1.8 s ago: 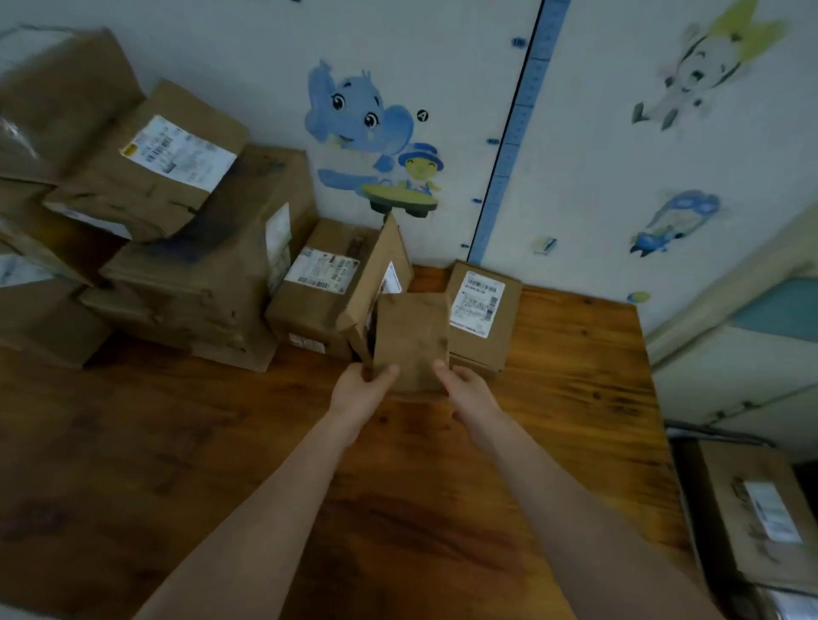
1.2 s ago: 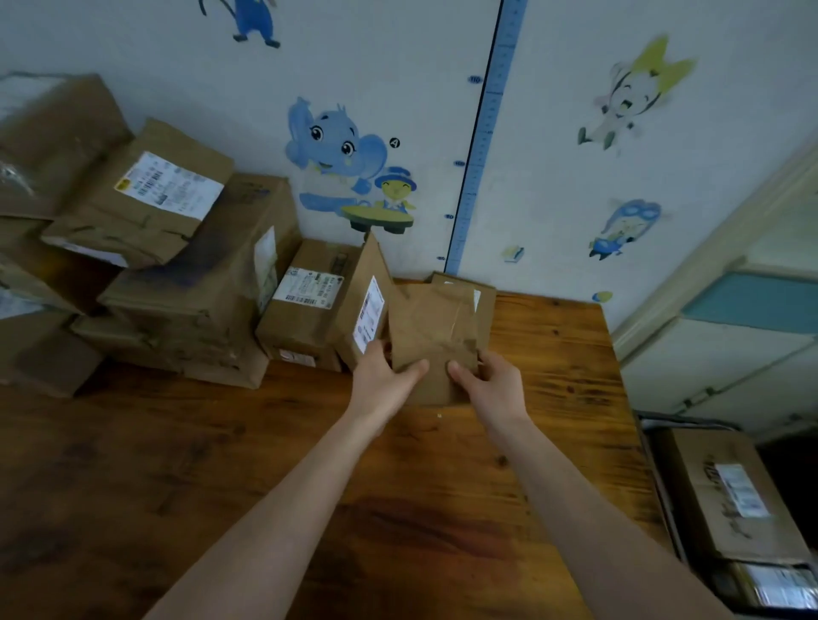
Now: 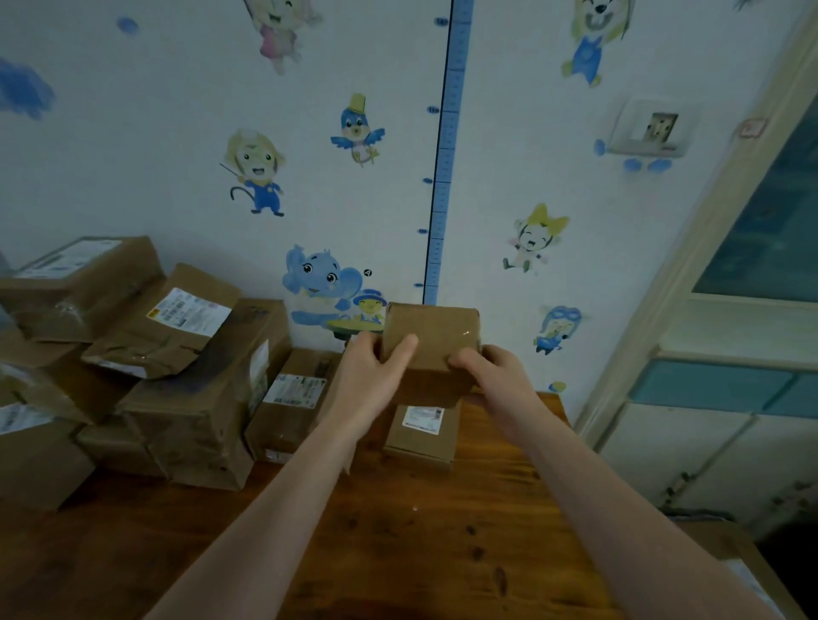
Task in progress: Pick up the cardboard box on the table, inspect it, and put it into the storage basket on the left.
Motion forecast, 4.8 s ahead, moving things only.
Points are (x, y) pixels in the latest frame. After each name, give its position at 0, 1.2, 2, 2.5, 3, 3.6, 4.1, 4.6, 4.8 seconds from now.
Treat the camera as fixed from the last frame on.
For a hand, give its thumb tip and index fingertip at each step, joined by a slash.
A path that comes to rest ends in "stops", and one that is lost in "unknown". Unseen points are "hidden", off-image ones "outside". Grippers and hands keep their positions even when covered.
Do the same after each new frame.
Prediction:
small taped cardboard box: (431, 352) (430, 331) (433, 334) (437, 332) (436, 317) (448, 334) (442, 341) (436, 350) (436, 352)
left hand: (418, 333)/(405, 345) (412, 334)/(405, 318) (417, 306)/(404, 333) (425, 337)/(408, 299) (430, 328)/(430, 299) (437, 330)/(430, 309) (425, 339)/(423, 321) (428, 356)/(426, 336) (429, 354)/(423, 328)
right hand: (444, 349)/(448, 352) (455, 341)/(456, 346) (478, 298)/(454, 331) (449, 341)/(467, 320) (450, 320)/(436, 349) (454, 325)/(448, 329) (443, 339)/(442, 341) (437, 368)/(441, 349) (436, 368)/(443, 348)

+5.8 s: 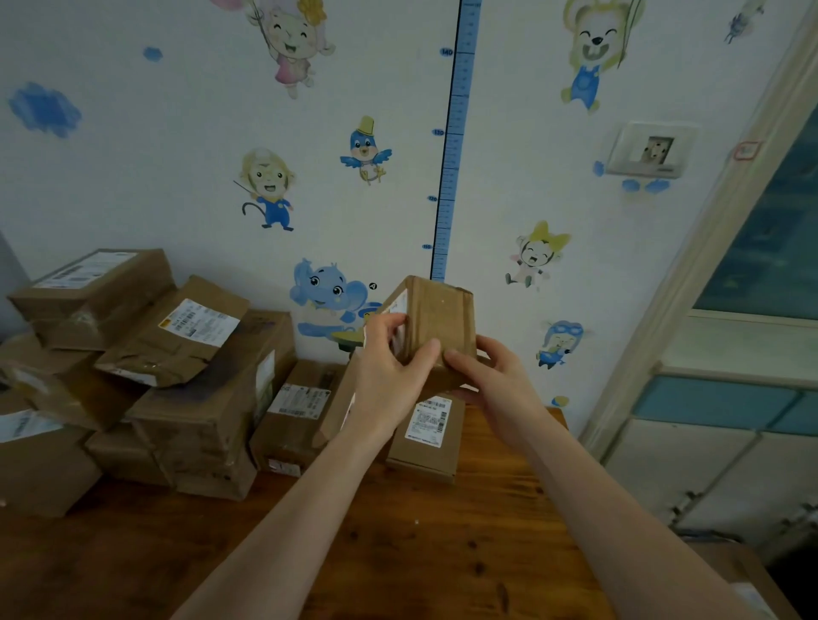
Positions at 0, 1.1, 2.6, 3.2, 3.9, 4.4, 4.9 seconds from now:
small taped cardboard box: (429, 335) (437, 360) (425, 366) (415, 352) (416, 362) (419, 363) (416, 371)
left hand: (433, 342)/(409, 314) (432, 350)/(403, 323) (417, 345)/(402, 326) (408, 346)/(387, 314) (378, 332)/(365, 333) (381, 348)/(369, 350) (363, 323)/(367, 349)
right hand: (444, 350)/(451, 338) (436, 369)/(448, 340) (448, 326)/(440, 331) (461, 318)/(442, 329) (447, 349)/(487, 342) (460, 358)/(485, 342) (472, 374)/(468, 356)

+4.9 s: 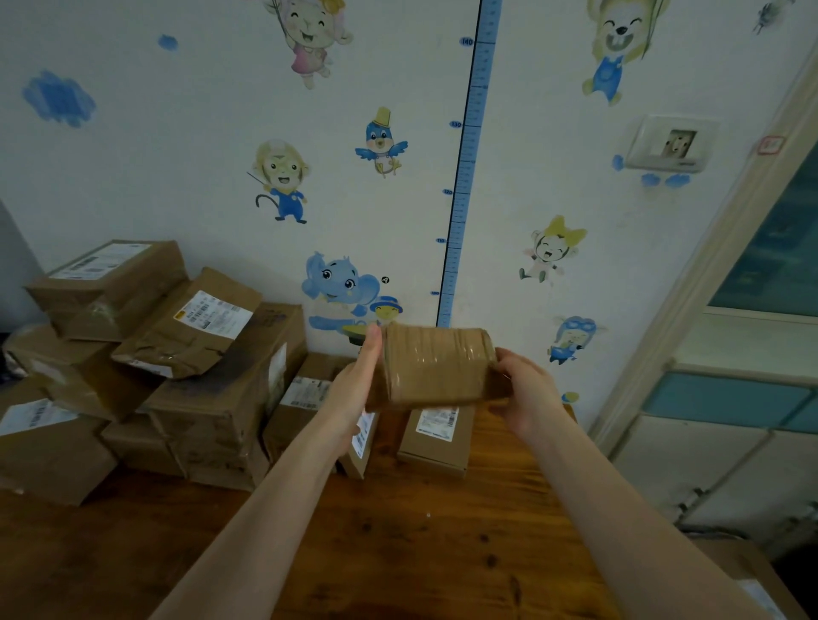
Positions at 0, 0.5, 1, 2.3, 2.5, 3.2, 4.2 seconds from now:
small taped cardboard box: (435, 366) (459, 399) (640, 477) (746, 603) outside (598, 600) (604, 605)
left hand: (386, 316)/(385, 343) (447, 415)/(429, 384) (619, 476)/(597, 441) (740, 600)/(699, 599) (704, 610)/(687, 615) (586, 594)/(576, 602) (576, 568)/(575, 579)
right hand: (490, 369)/(486, 351) (506, 410)/(506, 408) (691, 496)/(690, 495) (785, 617)/(780, 615) outside (632, 615)/(624, 606) (618, 613)/outside

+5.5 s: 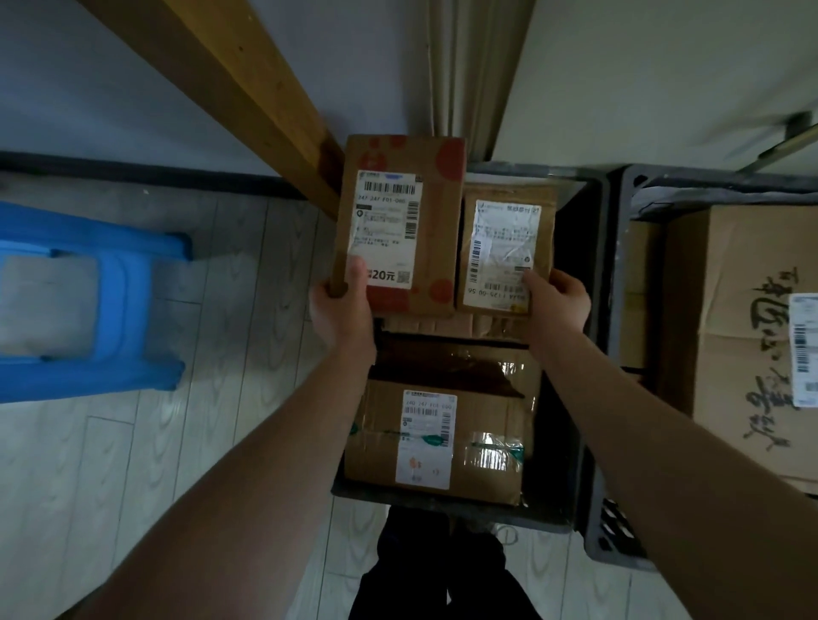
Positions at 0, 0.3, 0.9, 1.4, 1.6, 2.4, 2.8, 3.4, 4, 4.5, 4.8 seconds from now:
cardboard box with red dots: (400, 226) (407, 228) (403, 221) (402, 223) (398, 221) (394, 247) (394, 247) (394, 247) hidden hidden hidden
small taped cardboard box: (506, 253) (512, 253) (512, 220) (512, 218) (509, 218) (514, 236) (514, 236) (514, 236) hidden hidden hidden
left hand: (357, 256)/(347, 275) (387, 259)/(372, 289) (389, 267)/(381, 277) (404, 267)/(392, 276) (399, 267)/(386, 281) unknown
right hand: (525, 276)/(542, 271) (521, 280)/(525, 300) (510, 244)/(515, 265) (504, 243)/(505, 256) (503, 254)/(498, 266) unknown

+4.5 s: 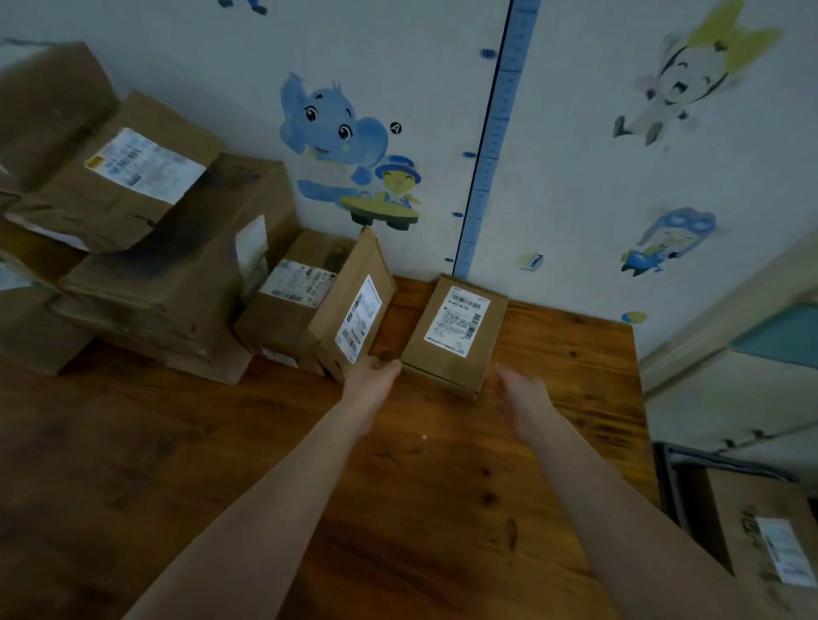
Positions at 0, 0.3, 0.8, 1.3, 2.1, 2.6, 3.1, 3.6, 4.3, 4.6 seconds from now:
flat cardboard mailer box: (455, 334) (455, 334) (433, 349) (419, 343) (383, 329) (377, 342) (368, 343) (368, 311) (393, 284) (389, 273)
left hand: (397, 361)/(387, 360) (399, 349)/(383, 336) (399, 370)/(386, 373) (366, 376)/(362, 367) (323, 296)/(319, 278) (319, 266)/(318, 244) (309, 263)/(306, 230) (301, 216)/(313, 201) (328, 279)/(315, 261) (323, 289)/(317, 256)
right hand: (488, 365)/(500, 373) (472, 376)/(478, 375) (448, 384)/(463, 392) (423, 393)/(442, 392) (395, 318)/(412, 307) (398, 269)/(404, 279) (391, 235)/(403, 256) (405, 238)/(410, 248) (400, 276)/(452, 260) (387, 282)/(443, 266)

